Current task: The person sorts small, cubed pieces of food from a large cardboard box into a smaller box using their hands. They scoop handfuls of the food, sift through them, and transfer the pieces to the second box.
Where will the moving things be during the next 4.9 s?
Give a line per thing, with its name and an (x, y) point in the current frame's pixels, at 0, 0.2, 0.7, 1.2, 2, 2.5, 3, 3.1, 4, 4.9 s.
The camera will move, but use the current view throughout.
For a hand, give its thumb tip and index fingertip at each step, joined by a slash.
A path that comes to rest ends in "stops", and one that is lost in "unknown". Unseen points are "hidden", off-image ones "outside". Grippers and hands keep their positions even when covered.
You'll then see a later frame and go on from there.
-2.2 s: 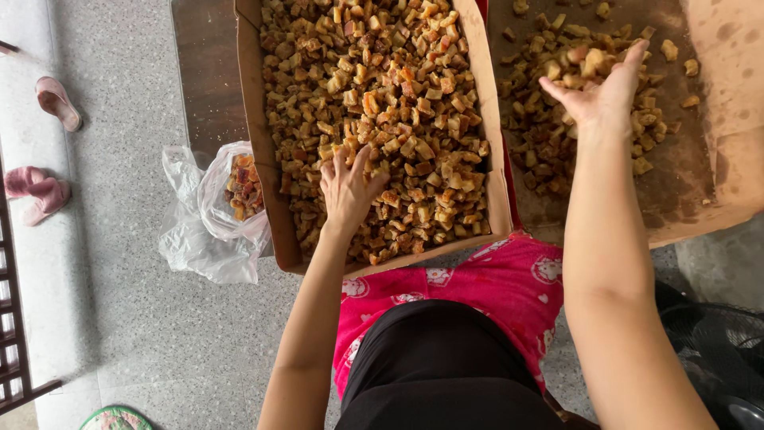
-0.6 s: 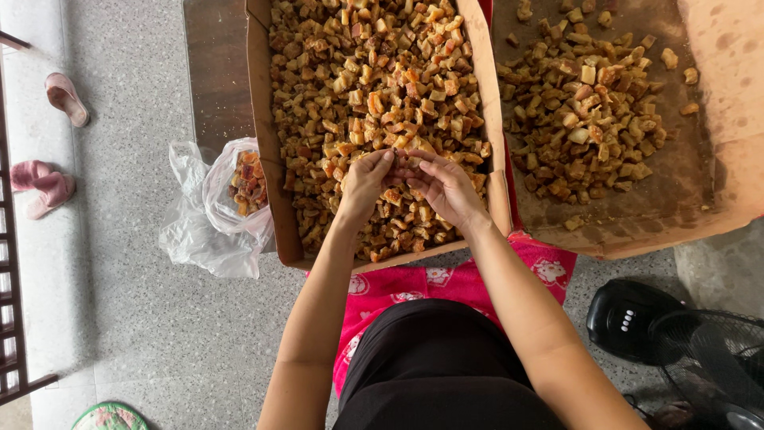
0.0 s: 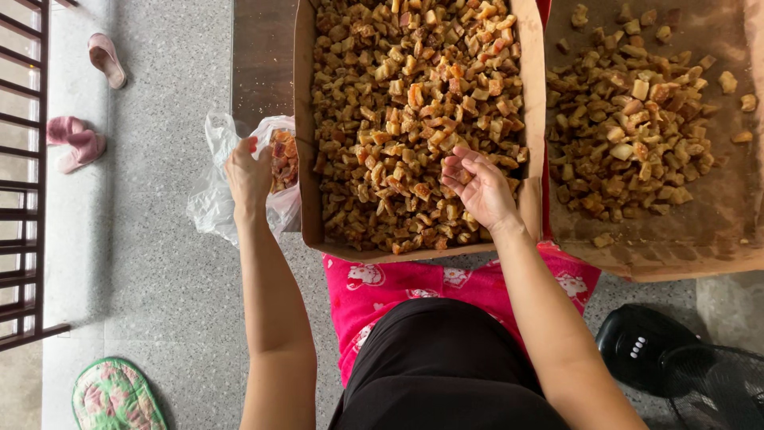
handful of fried food cubes: hidden hidden hidden (461, 166) (474, 166) (471, 171) (479, 174) (480, 174) (471, 167) (476, 168)
left hand: (267, 148)/(256, 138) (325, 126)/(320, 110) (437, 162)/(436, 136) (470, 153)/(482, 146) (409, 170)/(419, 152) (452, 168)/(496, 142) (421, 188)/(423, 141) (424, 207)/(425, 157) (453, 135)/(465, 127) (422, 193)/(427, 169)
right hand: (467, 161)/(458, 150) (479, 155)/(472, 148) (509, 154)/(489, 149) (490, 144)/(462, 141) (489, 150)/(475, 136) (495, 148)/(463, 139) (506, 149)/(486, 140) (504, 148)/(483, 138) stops

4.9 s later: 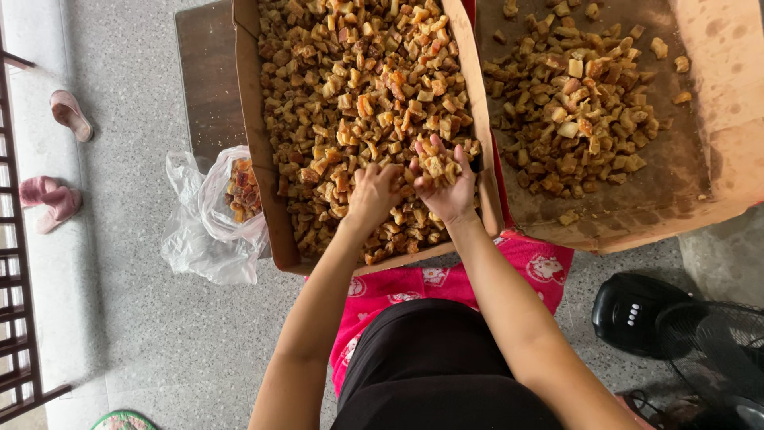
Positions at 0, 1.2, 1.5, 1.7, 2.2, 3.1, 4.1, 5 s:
handful of fried food cubes: (438, 165) (448, 163) (562, 76) (604, 49) hidden hidden hidden hidden
handful of fried food cubes: hidden hidden hidden hidden hidden (440, 167) (438, 161) (427, 176)
left hand: (393, 196)/(395, 172) (376, 176)/(355, 143) (374, 183)/(355, 152) (375, 181)/(354, 146) (374, 178)/(348, 155) (445, 150)/(444, 141) (441, 181)/(437, 170) (417, 158)/(419, 162)
right hand: (460, 144)/(435, 136) (470, 133)/(449, 132) (611, 65)/(576, 68) (668, 28)/(638, 42) (436, 181)/(418, 167) (465, 141)/(429, 145) (471, 141)/(439, 131) (436, 151)/(424, 164)

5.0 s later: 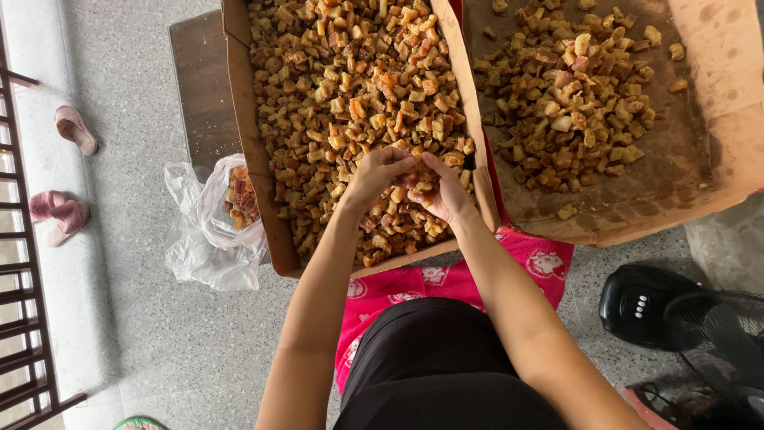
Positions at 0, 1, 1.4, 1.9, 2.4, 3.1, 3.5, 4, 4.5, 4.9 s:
handful of fried food cubes: (420, 178) (449, 160) (436, 163) (441, 168) (438, 164) (441, 163) (441, 169) (478, 142) (612, 43) hidden
left hand: (409, 160)/(412, 163) (389, 159)/(391, 146) (382, 184)/(382, 167) (405, 165)/(443, 146) (363, 140)/(381, 123) (367, 156)/(366, 155) (409, 158)/(437, 150) (376, 166)/(360, 144) (427, 183)/(404, 139) (472, 196)/(467, 144)
right hand: (427, 152)/(417, 166) (466, 138)/(452, 132) (464, 137)/(444, 130) (463, 140)/(435, 133) (461, 141)/(442, 130) (464, 140)/(443, 129) (462, 142)/(437, 132) (504, 116)/(484, 110) (684, 12)/(666, 28) (534, 73)/(542, 61)

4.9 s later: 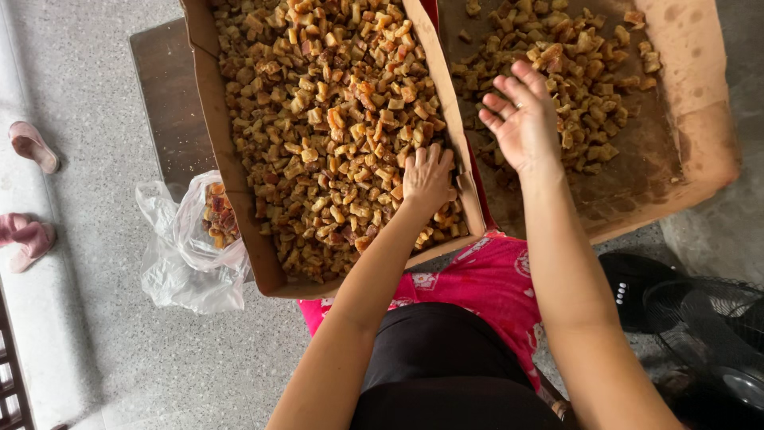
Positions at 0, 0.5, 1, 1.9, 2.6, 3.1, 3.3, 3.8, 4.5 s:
handful of fried food cubes: hidden hidden (361, 185) (398, 176) (390, 177) (391, 180) (388, 177) (402, 176) (409, 181)
left hand: (454, 202)/(446, 150) (408, 203)/(406, 180) (335, 163)/(338, 164) (386, 179)/(388, 180) (386, 177)/(375, 175) (371, 173)/(382, 169) (372, 173)/(381, 167) (380, 171)/(392, 167) (391, 146)/(403, 142)
right hand: (507, 82)/(514, 70) (433, 155)/(433, 139) (371, 209)/(366, 185) (412, 169)/(406, 154) (398, 181)/(393, 163) (407, 169)/(397, 164) (408, 169)/(395, 163) (420, 157)/(402, 161) (437, 150)/(403, 158)

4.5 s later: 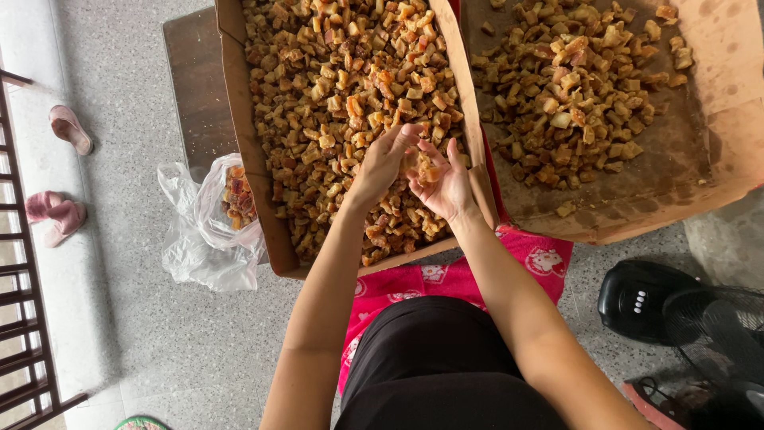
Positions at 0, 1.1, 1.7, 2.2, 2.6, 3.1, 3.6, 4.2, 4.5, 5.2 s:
handful of fried food cubes: (426, 168) (438, 167) (437, 167) (435, 171) (437, 172) (579, 73) hidden hidden hidden hidden
handful of fried food cubes: hidden hidden hidden hidden hidden hidden hidden (390, 149) (426, 170) (433, 175)
left hand: (411, 130)/(423, 128) (387, 199)/(380, 174) (417, 167)/(427, 156) (422, 143)/(429, 133) (376, 136)/(372, 122) (384, 176)/(370, 149) (385, 175)/(371, 148) (383, 181)/(368, 155) (358, 163)/(357, 150) (429, 155)/(433, 138)
right hand: (456, 139)/(422, 145) (452, 143)/(434, 139) (462, 139)/(427, 133) (457, 140)/(433, 138) (453, 140)/(432, 140) (631, 36)/(616, 41) (390, 59)/(402, 33) (392, 158)/(389, 147) (431, 147)/(414, 150) (452, 145)/(423, 144)

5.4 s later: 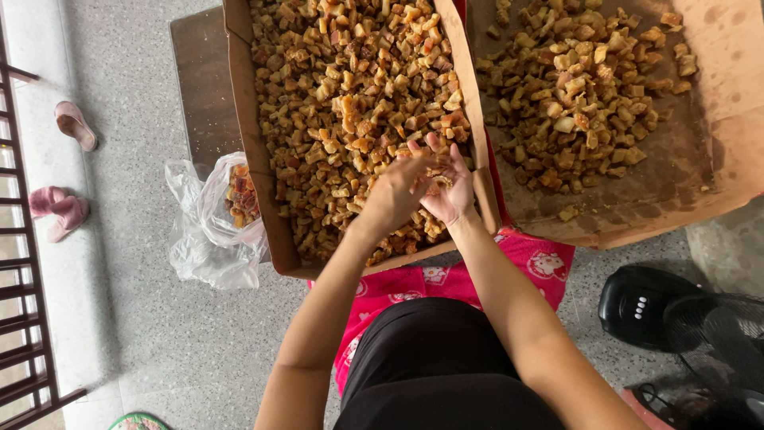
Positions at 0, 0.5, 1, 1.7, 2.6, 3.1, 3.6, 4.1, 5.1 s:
handful of fried food cubes: (437, 171) (430, 163) (429, 163) (433, 163) (440, 168) (440, 161) (447, 157) (440, 161) (443, 166)
left hand: (432, 178)/(437, 162) (390, 163)/(402, 150) (403, 159)/(407, 142) (369, 148)/(369, 127) (433, 156)/(437, 140) (394, 136)/(398, 125) (404, 187)/(398, 168) (422, 164)/(431, 165) (403, 193)/(390, 168)
right hand: (454, 146)/(430, 139) (458, 148)/(434, 136) (457, 144)/(433, 136) (460, 143)/(435, 133) (468, 144)/(438, 138) (469, 142)/(446, 134) (480, 143)/(461, 131) (469, 145)/(440, 134) (472, 141)/(442, 136)

